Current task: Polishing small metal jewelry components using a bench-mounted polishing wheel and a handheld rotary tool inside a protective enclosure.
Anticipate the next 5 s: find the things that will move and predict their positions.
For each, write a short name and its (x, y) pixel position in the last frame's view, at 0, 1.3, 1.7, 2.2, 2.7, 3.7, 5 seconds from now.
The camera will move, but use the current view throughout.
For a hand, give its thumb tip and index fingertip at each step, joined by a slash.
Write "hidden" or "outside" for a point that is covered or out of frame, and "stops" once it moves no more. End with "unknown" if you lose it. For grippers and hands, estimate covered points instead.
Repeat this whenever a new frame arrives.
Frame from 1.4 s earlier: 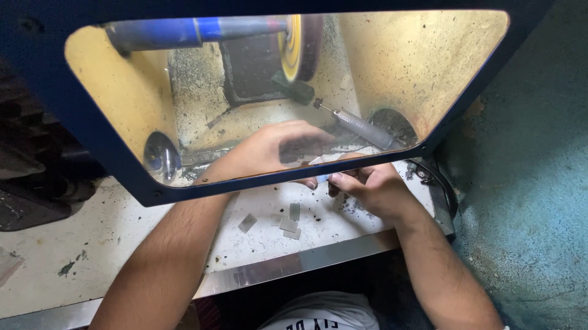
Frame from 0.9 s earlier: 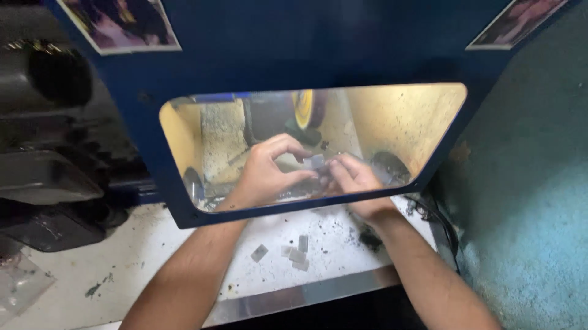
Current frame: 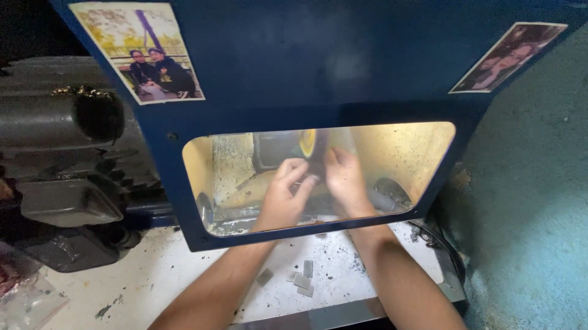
small rectangular metal plate: (313, 168) (345, 236) (346, 234) (345, 237) (332, 216) (315, 176) (311, 169)
left hand: (315, 177)/(310, 164) (344, 247)/(344, 226) (344, 237)/(340, 224) (344, 241)/(342, 226) (332, 222)/(332, 203) (310, 182)/(310, 167) (303, 170)/(305, 156)
right hand: (327, 147)/(312, 156) (356, 233)/(350, 253) (369, 230)/(352, 241) (342, 244)/(348, 228) (326, 225)/(331, 209) (321, 180)/(320, 165) (320, 149)/(313, 149)

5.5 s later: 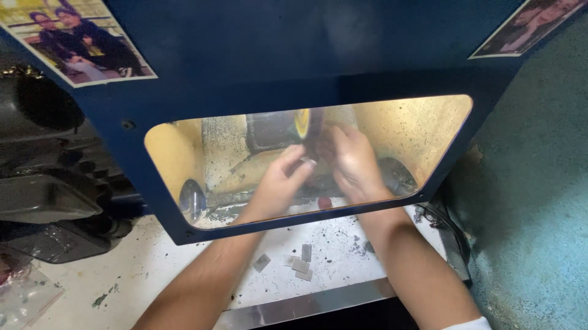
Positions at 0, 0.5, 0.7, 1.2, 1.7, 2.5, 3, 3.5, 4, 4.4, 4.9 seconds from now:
small rectangular metal plate: (310, 156) (311, 155) (311, 157) (310, 209) (316, 197) (310, 170) (297, 153) (305, 142) (300, 141) (297, 142) (294, 155)
left hand: (323, 159)/(311, 140) (322, 161)/(314, 139) (321, 164)/(313, 143) (302, 217)/(306, 191) (314, 202)/(315, 175) (306, 179)/(303, 160) (296, 160)/(289, 144) (296, 151)/(299, 136) (293, 148)/(297, 127) (286, 145)/(289, 131) (288, 161)/(287, 140)
right hand: (322, 127)/(317, 125) (321, 130)/(313, 124) (322, 130)/(318, 126) (320, 203)/(305, 183) (299, 191)/(302, 172) (306, 148)/(304, 154) (299, 159)/(300, 148) (302, 147)/(309, 136) (299, 139)/(305, 136) (291, 151)/(300, 143) (294, 163)/(298, 146)

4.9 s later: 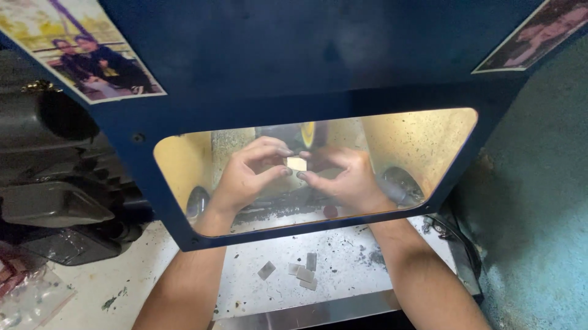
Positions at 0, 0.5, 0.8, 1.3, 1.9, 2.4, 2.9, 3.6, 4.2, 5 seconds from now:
small rectangular metal plate: (297, 164) (303, 149) (304, 147) (317, 211) (335, 230) (336, 229) (336, 228) (335, 227) (340, 218) (311, 150)
left hand: (291, 170)/(291, 150) (296, 155)/(298, 136) (297, 152)/(299, 132) (265, 138)/(276, 139) (299, 158)/(303, 160) (299, 157)/(302, 159) (311, 182)/(315, 173) (334, 238)/(341, 226) (333, 222)/(340, 210) (301, 154)/(306, 141)
right hand: (297, 172)/(302, 155) (300, 150)/(308, 146) (297, 143)/(303, 146) (311, 217)/(318, 210) (337, 232)/(356, 236) (337, 230)/(358, 236) (341, 229)/(348, 225) (343, 232)/(345, 239) (344, 227)/(349, 212) (308, 157)/(317, 153)

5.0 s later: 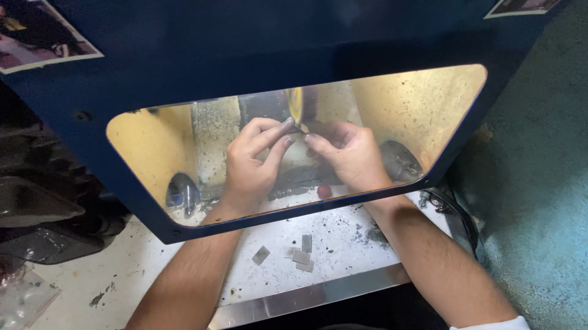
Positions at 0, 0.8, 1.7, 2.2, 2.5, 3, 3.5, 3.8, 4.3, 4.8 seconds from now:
small rectangular metal plate: (300, 129) (293, 140) (297, 159) (297, 190) (302, 207) (289, 151) (296, 134) (292, 130) (306, 184) (330, 213)
left hand: (290, 134)/(295, 119) (284, 147)/(280, 126) (309, 176)/(298, 146) (290, 201)/(304, 174) (296, 214)/(306, 200) (294, 161)/(291, 138) (289, 136)/(292, 123) (287, 132)/(290, 120) (256, 115)/(264, 109) (282, 131)/(285, 130)
right hand: (298, 137)/(308, 132) (292, 149)/(303, 137) (294, 165)/(290, 165) (305, 199)/(294, 195) (307, 219)/(303, 218) (288, 159)/(290, 142) (289, 135)/(298, 132) (286, 129)/(294, 128) (313, 196)/(310, 179) (325, 218)/(367, 235)

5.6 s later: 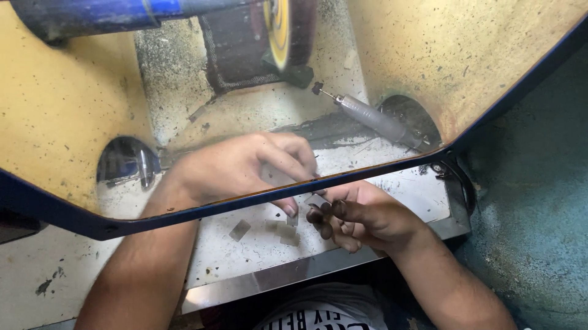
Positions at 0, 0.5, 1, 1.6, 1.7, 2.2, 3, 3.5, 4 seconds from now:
small rectangular metal plate: (317, 202) (314, 197) (315, 178) (316, 176) (315, 175) (315, 176) (315, 175) (314, 175) (321, 189)
left hand: (295, 215)/(312, 197) (302, 193)/(317, 182) (306, 188)/(319, 171) (310, 188)/(313, 168) (310, 189)/(316, 167) (310, 188)/(316, 168) (309, 188)/(315, 167) (312, 186)/(314, 166) (314, 206)/(320, 197)
right hand: (335, 206)/(314, 219) (335, 189)/(299, 207) (318, 191)/(339, 177) (326, 187)/(330, 168) (320, 185)/(330, 167) (322, 185)/(328, 167) (317, 187)/(328, 167) (319, 183)/(323, 166) (335, 195)/(322, 194)

